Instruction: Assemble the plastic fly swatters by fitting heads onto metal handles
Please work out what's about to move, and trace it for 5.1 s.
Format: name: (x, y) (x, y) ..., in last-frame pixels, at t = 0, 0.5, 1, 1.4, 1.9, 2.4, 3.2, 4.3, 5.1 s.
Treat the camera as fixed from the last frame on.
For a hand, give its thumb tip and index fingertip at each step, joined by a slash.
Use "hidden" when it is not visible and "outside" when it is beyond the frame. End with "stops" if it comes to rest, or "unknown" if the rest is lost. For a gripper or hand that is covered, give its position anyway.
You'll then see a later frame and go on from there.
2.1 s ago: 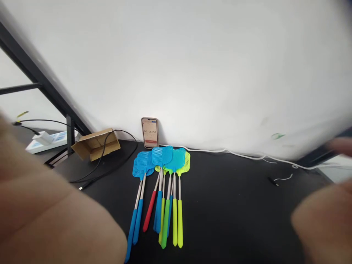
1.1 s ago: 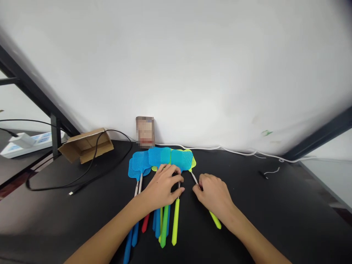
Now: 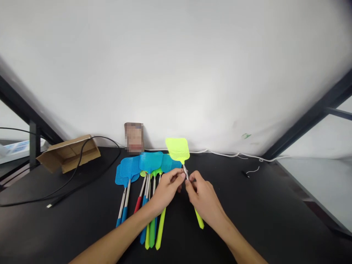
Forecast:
lime green swatter head: (178, 149) (169, 143) (152, 147) (148, 147) (124, 136) (182, 144) (198, 159) (195, 160) (201, 156)
telescopic metal rod: (186, 174) (178, 175) (175, 176) (174, 175) (162, 170) (174, 196) (176, 205) (179, 217) (191, 214)
lime green handle grip: (198, 214) (187, 212) (189, 197) (189, 195) (191, 196) (198, 189) (198, 196) stops
left hand: (186, 173)/(188, 175) (179, 175)/(182, 179) (175, 173)/(177, 178) (173, 173)/(177, 179) (150, 158)/(154, 163) (179, 179)/(182, 184) (185, 185)/(188, 184) (187, 185)/(186, 195) (192, 193)/(191, 205)
right hand: (188, 181)/(189, 185) (178, 187)/(176, 197) (178, 188)/(174, 195) (181, 188)/(177, 194) (185, 189)/(185, 197) (194, 184)/(195, 183) (195, 172)/(192, 178) (194, 171)/(195, 179) (215, 161)/(218, 170)

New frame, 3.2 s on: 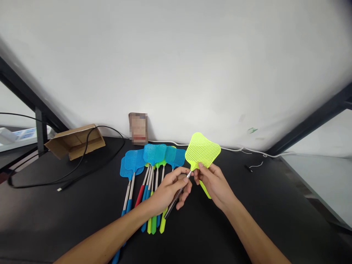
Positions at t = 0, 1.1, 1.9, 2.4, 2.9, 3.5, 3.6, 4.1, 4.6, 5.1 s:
lime green swatter head: (202, 151) (196, 152) (203, 149) (202, 163) (198, 166) (195, 168) stops
telescopic metal rod: (178, 194) (177, 204) (184, 204) (174, 192) (173, 190) (176, 200) (175, 200) (172, 200) (180, 187) (194, 188)
left hand: (190, 176)/(192, 175) (191, 176)/(190, 185) (196, 183)/(195, 194) (180, 168)/(184, 162) (178, 168)/(182, 165) (186, 172)/(186, 178) (186, 172)/(186, 178) (179, 168)/(180, 174) (183, 174)/(182, 161) (190, 185)/(191, 168)
right hand: (200, 164)/(196, 169) (199, 162)/(200, 171) (220, 154)/(223, 163) (208, 163)/(215, 172) (206, 165)/(210, 167) (196, 169)/(188, 163) (195, 170)/(188, 163) (188, 175)/(181, 166) (199, 183)/(207, 186) (199, 182)/(205, 188)

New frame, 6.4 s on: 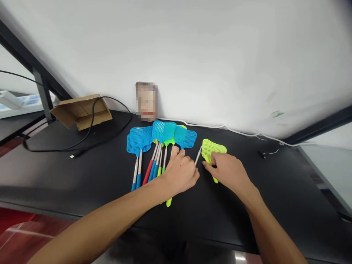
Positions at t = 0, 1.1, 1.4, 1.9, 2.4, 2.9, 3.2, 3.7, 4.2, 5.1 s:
telescopic metal rod: (196, 161) (181, 130) (180, 131) (185, 133) (177, 136) (181, 139) (183, 141) (184, 143) (184, 142) (199, 167)
lime green handle grip: (212, 172) (223, 159) (224, 158) (216, 162) (214, 161) (216, 160) (217, 160) (218, 163) (210, 163) (180, 188)
left hand: (199, 168)/(190, 171) (185, 135)/(188, 141) (184, 134)/(186, 140) (193, 141)/(195, 143) (183, 132)/(186, 140) (190, 139)/(192, 142) (188, 138)/(189, 144) (190, 142)/(192, 148) (191, 142)/(192, 150) (206, 160)/(205, 173)
right hand: (206, 162)/(216, 166) (200, 157)/(202, 167) (202, 158)/(203, 167) (198, 161)/(199, 169) (198, 161)/(197, 158) (201, 160)/(199, 159) (202, 160)/(200, 160) (200, 161)/(201, 164) (199, 161)/(199, 168) (210, 153)/(213, 169)

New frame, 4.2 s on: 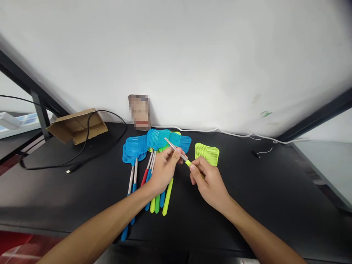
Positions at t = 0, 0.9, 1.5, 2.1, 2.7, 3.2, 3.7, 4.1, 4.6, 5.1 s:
lime green swatter head: (207, 153) (207, 153) (207, 153) (207, 153) (207, 153) (207, 156) (209, 149) (219, 145) stops
telescopic metal rod: (177, 150) (192, 173) (199, 165) (200, 165) (191, 169) (185, 163) (186, 163) (194, 172) stops
lime green handle grip: (194, 169) (164, 195) (161, 195) (164, 196) (162, 197) (166, 191) (170, 195) (168, 199) stops
left hand: (182, 149)/(185, 156) (198, 166)/(198, 178) (198, 166)/(197, 178) (198, 166)/(198, 177) (195, 163)/(196, 175) (189, 157)/(192, 166) (189, 157)/(194, 161) (197, 168)/(203, 172) stops
right hand: (191, 167)/(192, 174) (201, 158)/(206, 174) (218, 143)/(218, 156) (218, 142)/(223, 157) (205, 153)/(203, 169) (201, 159)/(213, 145) (216, 146)/(217, 144) (226, 141)/(226, 136) stops

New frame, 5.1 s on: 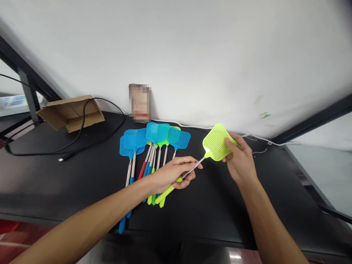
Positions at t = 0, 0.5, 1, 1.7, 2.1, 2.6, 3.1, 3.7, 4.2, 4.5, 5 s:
lime green swatter head: (218, 142) (218, 142) (218, 143) (217, 147) (216, 144) (221, 142) (217, 141) (216, 144) (215, 146) (202, 132) (185, 120)
telescopic metal rod: (193, 168) (192, 169) (192, 169) (192, 171) (190, 168) (195, 171) (192, 171) (191, 172) (190, 172) (186, 166) (183, 157)
lime green handle grip: (167, 191) (167, 192) (167, 192) (165, 195) (165, 193) (166, 201) (167, 198) (166, 199) (167, 201) (173, 195) (180, 185)
left hand: (199, 163)/(202, 169) (199, 165)/(202, 170) (200, 167)/(202, 170) (200, 167)/(204, 172) (199, 164)/(202, 170) (200, 166)/(199, 177) (200, 163)/(201, 174) (199, 163)/(201, 174) (200, 162)/(198, 173) (193, 154)/(196, 161) (189, 147)/(192, 147)
right hand: (226, 139)/(226, 134) (227, 139)/(227, 134) (225, 139)/(224, 134) (223, 142)/(222, 134) (240, 136)/(228, 132) (211, 155)/(208, 165) (207, 156)/(210, 162) (204, 156)/(211, 170) (202, 154)/(208, 172) (205, 153)/(200, 170) (178, 171)/(185, 179)

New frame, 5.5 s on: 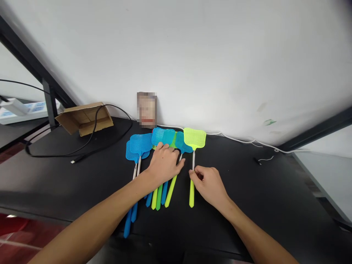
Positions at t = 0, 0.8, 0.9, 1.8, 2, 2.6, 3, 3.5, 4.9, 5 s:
lime green swatter head: (195, 138) (193, 144) (193, 144) (204, 141) (207, 144) (182, 140) stops
telescopic metal rod: (194, 161) (191, 164) (191, 164) (198, 163) (201, 163) (181, 164) hidden hidden hidden hidden
lime green handle grip: (192, 191) (188, 193) (188, 193) (193, 188) (195, 187) (179, 188) stops
blue swatter with lime handle: (177, 172) (177, 172) (177, 172) (186, 175) (187, 175) (176, 177) (173, 178) stops
lime swatter with blue handle: (168, 167) (169, 168) (170, 168) (172, 162) (171, 159) (179, 158) (183, 157) (188, 154) (180, 154) (179, 153)
left hand: (184, 158)/(176, 164) (175, 156)/(165, 163) (176, 158)/(166, 164) (175, 153)/(167, 160) (175, 149)/(169, 157) (182, 149)/(181, 158) (190, 151)/(189, 159) (192, 151)/(196, 156) (187, 150)/(187, 151) (184, 146)/(186, 149)
right hand: (191, 170)/(201, 182) (189, 173)/(197, 183) (189, 173)/(197, 183) (197, 170)/(203, 180) (199, 170)/(205, 179) (181, 177)/(183, 173) (194, 162)/(188, 163) (190, 172)/(184, 180) (190, 175)/(185, 183) (189, 175)/(186, 184)

